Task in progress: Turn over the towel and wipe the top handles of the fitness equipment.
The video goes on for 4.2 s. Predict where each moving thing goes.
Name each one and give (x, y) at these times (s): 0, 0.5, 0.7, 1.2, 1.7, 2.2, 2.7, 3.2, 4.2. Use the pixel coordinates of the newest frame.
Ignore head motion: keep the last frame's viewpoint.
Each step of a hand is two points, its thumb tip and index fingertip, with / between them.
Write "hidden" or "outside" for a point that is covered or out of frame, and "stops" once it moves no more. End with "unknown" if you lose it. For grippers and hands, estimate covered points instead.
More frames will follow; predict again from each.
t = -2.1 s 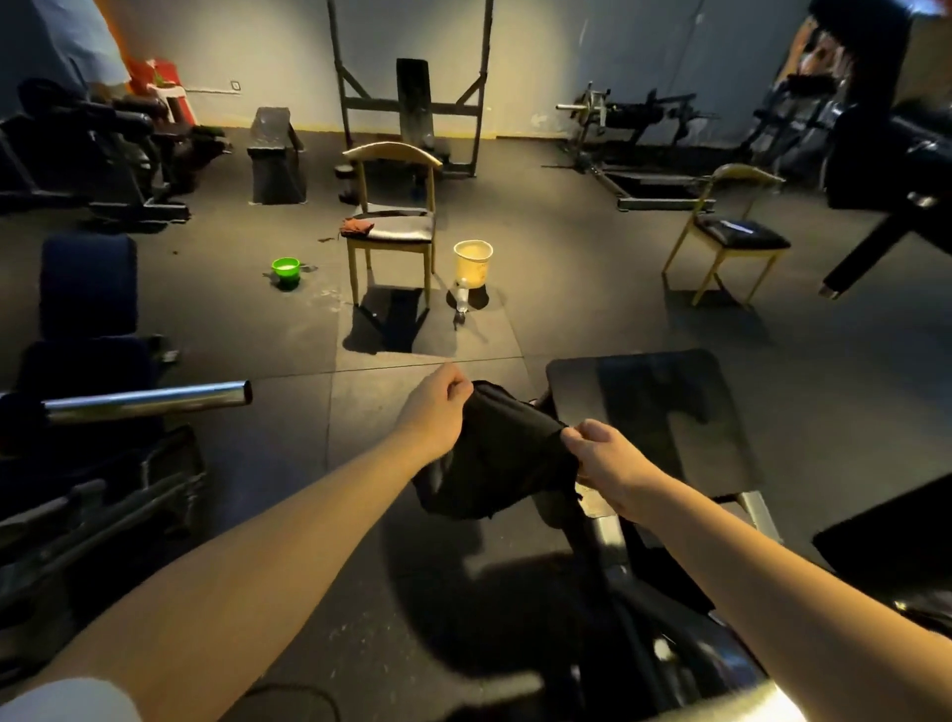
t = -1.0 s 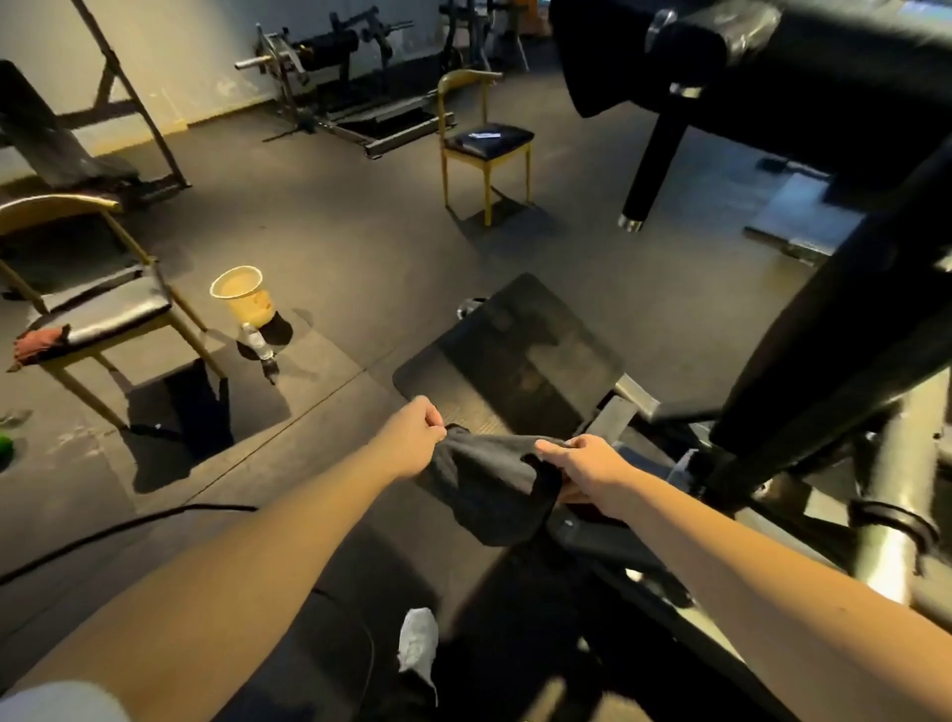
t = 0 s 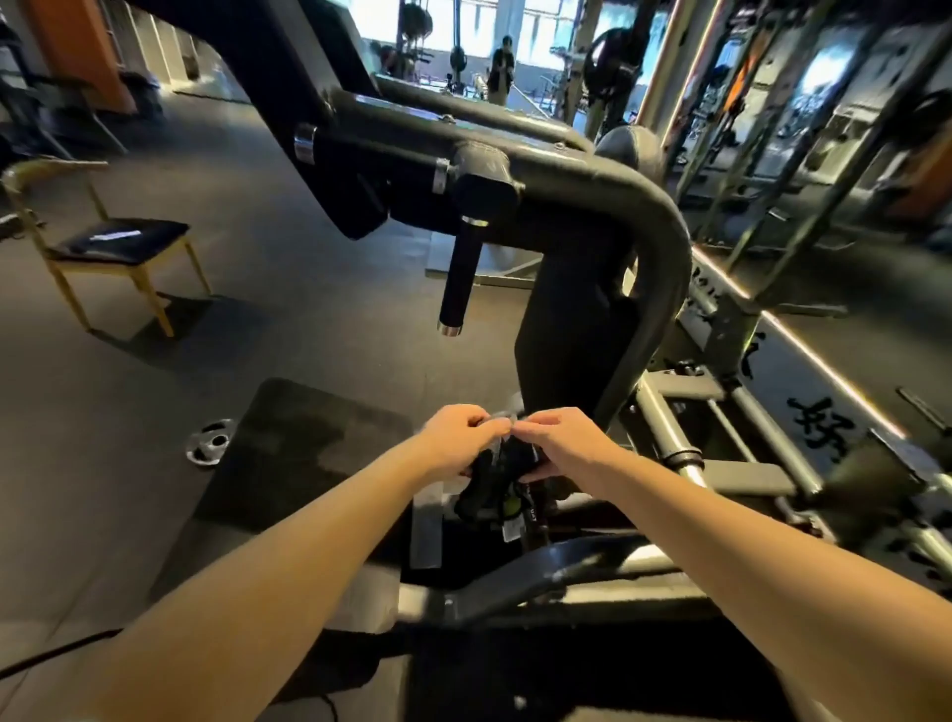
dark gray and green towel: (495, 473) (618, 336) (681, 289) (671, 207) (616, 186) (644, 202) (602, 181) (587, 163) (596, 192)
left hand: (512, 420)/(500, 441) (619, 306)/(621, 305) (663, 230)/(656, 218) (647, 199)/(642, 173) (605, 178)/(573, 142) (608, 178)/(573, 147) (559, 154)/(534, 131) (543, 150)/(514, 128) (542, 154)/(521, 134)
right hand: (512, 428)/(506, 442) (615, 341)/(610, 344) (672, 279)/(677, 280) (684, 209)/(673, 189) (623, 179)/(617, 142) (656, 176)/(649, 153) (602, 198)/(600, 163) (591, 173)/(596, 153) (591, 204)/(605, 154)

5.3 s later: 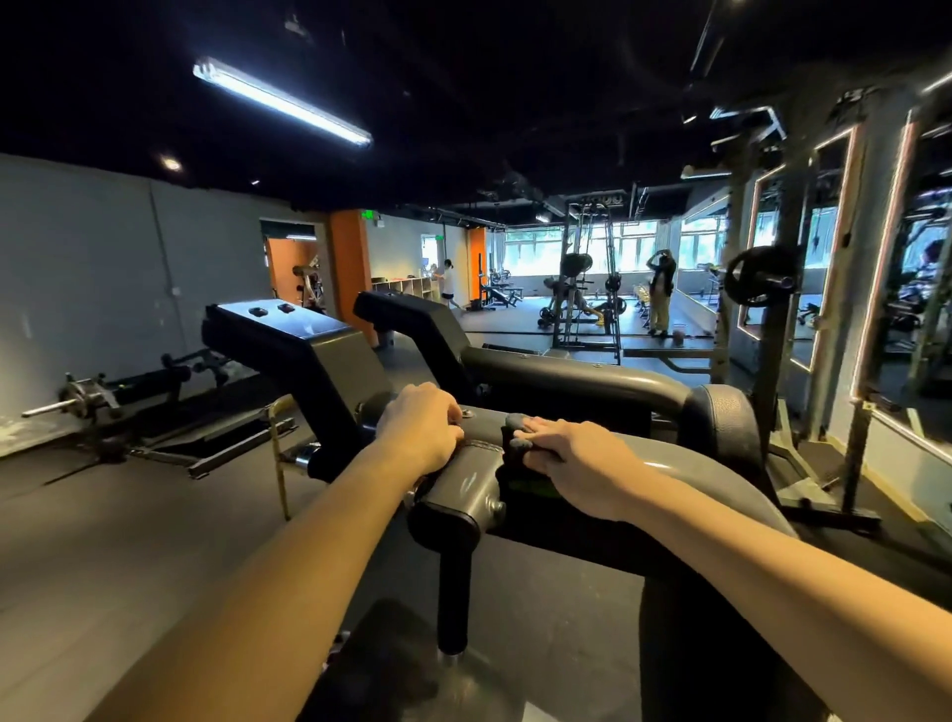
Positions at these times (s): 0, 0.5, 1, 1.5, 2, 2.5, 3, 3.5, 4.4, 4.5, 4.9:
dark gray and green towel: (518, 444) (492, 433) (468, 425) (468, 426) (425, 427) (394, 414) (376, 405) (398, 414) (463, 452) (461, 468) (474, 467)
left hand: (462, 428)/(459, 414) (441, 427)/(431, 403) (437, 425)/(433, 404) (390, 425)/(366, 406) (391, 423)/(367, 403) (371, 426)/(355, 406) (331, 399)/(319, 397) (331, 397)/(319, 395) (404, 461)/(404, 463) (402, 462)/(402, 465) (401, 462)/(398, 468)
right hand: (529, 452)/(522, 447) (502, 436)/(494, 429) (470, 408)/(463, 413) (462, 417)/(458, 401) (444, 427)/(423, 415) (403, 404)/(385, 407) (390, 389)/(387, 393) (400, 390)/(400, 400) (475, 457)/(465, 453) (470, 467)/(456, 462) (484, 463)/(468, 455)

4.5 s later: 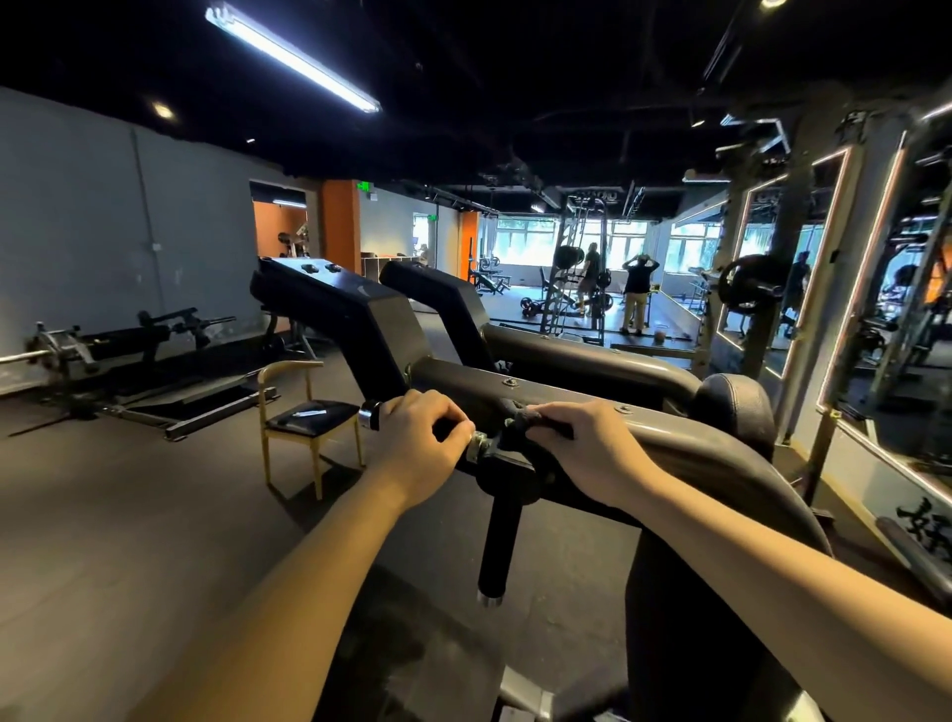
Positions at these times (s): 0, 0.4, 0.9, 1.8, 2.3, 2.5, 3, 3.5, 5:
dark gray and green towel: (524, 430) (535, 430) (527, 428) (510, 459) (553, 491) (555, 479) (551, 471) (528, 466) (579, 395)
left hand: (467, 421)/(465, 425) (465, 422)/(463, 426) (464, 421)/(462, 427) (463, 424)/(463, 427) (487, 430)/(496, 428) (488, 437)/(497, 432) (493, 450)/(497, 438) (493, 451)/(487, 433) (516, 391)/(514, 401)
right hand: (533, 430)/(518, 425) (545, 427)/(529, 419) (536, 422)/(523, 416) (526, 460)/(505, 436) (558, 471)/(540, 488) (564, 440)/(546, 475) (549, 457)/(534, 454) (536, 457)/(523, 454) (575, 395)/(573, 367)

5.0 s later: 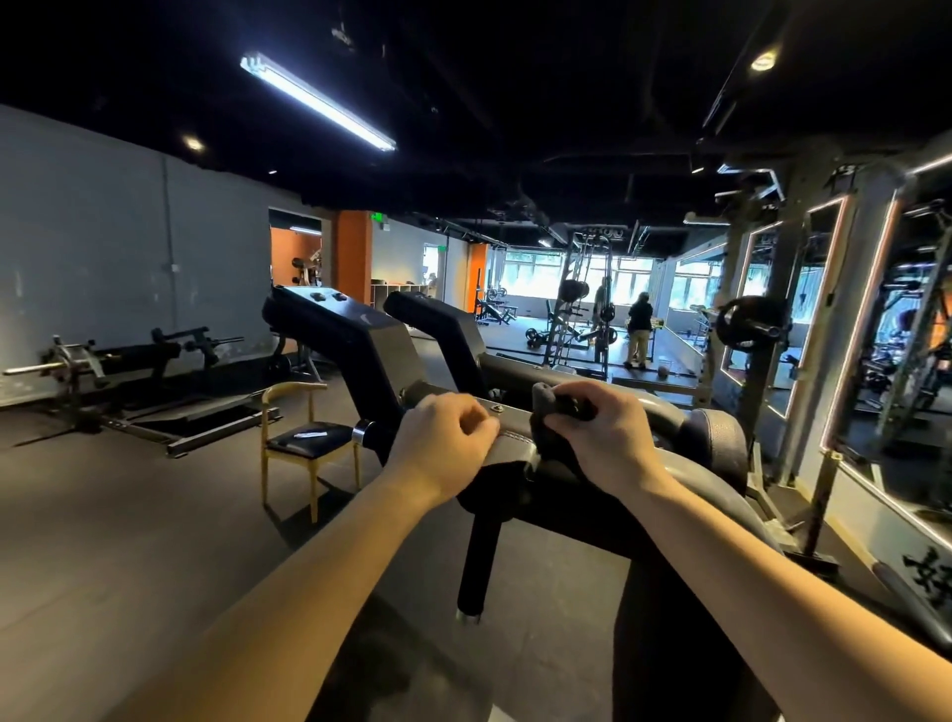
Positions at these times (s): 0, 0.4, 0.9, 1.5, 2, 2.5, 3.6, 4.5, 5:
dark gray and green towel: (553, 421) (515, 478) (512, 484) (502, 463) (507, 465) (512, 466) (520, 472) (415, 323) (416, 345)
left hand: (495, 414)/(493, 424) (477, 480)/(476, 458) (476, 478)/(476, 460) (475, 480)/(475, 461) (472, 481)/(473, 462) (470, 479)/(474, 460) (454, 472)/(460, 465) (402, 308)/(386, 283) (397, 320)/(389, 307)
right hand: (550, 421)/(548, 395) (520, 470)/(503, 469) (516, 474)/(501, 479) (505, 444)/(494, 446) (510, 444)/(497, 441) (515, 450)/(503, 449) (514, 465)/(498, 463) (423, 290)/(418, 307) (427, 336)/(428, 330)

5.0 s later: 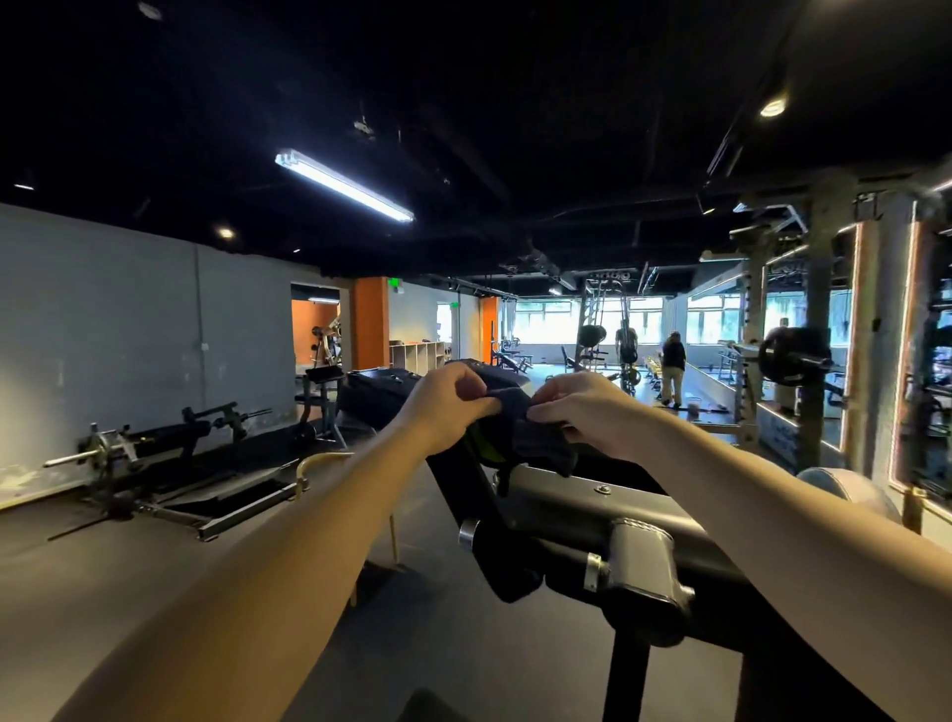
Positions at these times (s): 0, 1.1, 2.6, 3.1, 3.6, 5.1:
dark gray and green towel: (518, 429) (448, 411) (433, 389) (407, 385) (398, 383) (447, 396)
left hand: (495, 402)/(482, 389) (445, 439)/(413, 397) (429, 438)/(392, 392) stops
right hand: (530, 418)/(531, 412) (465, 390)/(459, 374) (431, 381)/(426, 388) (406, 375)/(398, 379) (391, 375)/(386, 376) (439, 386)/(430, 387)

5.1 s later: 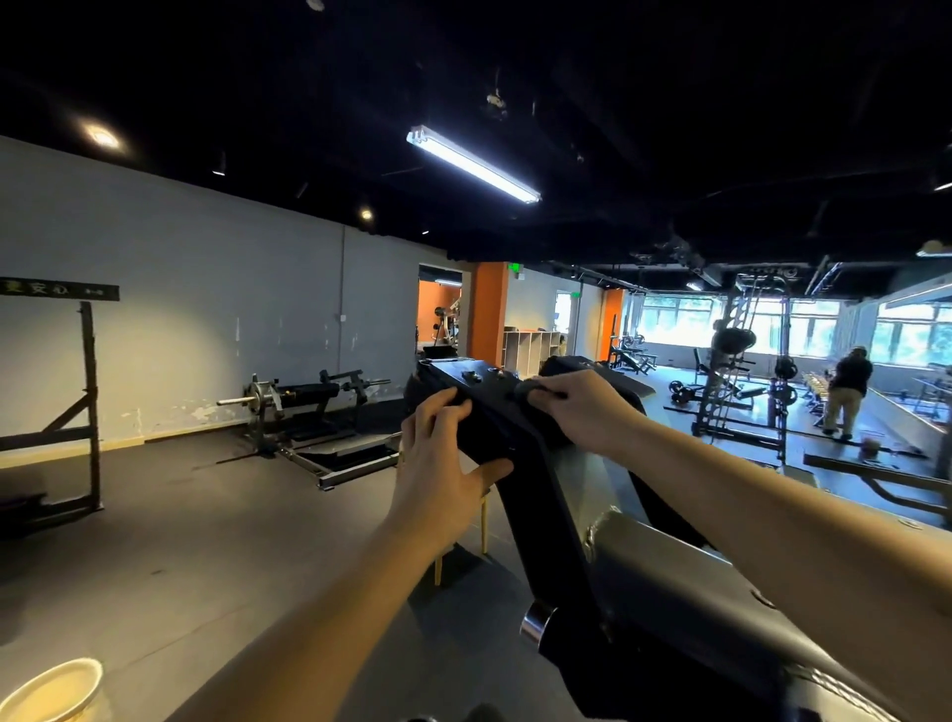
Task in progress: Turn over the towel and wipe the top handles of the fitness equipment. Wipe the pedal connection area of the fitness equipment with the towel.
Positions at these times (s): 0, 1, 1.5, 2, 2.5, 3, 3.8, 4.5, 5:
dark gray and green towel: (537, 405) (543, 425) (579, 492) (568, 556) outside hidden outside outside outside
left hand: (504, 463)/(464, 397) (502, 464)/(471, 419) (529, 507)/(516, 451) (531, 517)/(538, 483) outside unknown
right hand: (528, 391)/(516, 390) (541, 414)/(517, 402) (582, 496)/(555, 481) (575, 523)/(554, 524) outside unknown

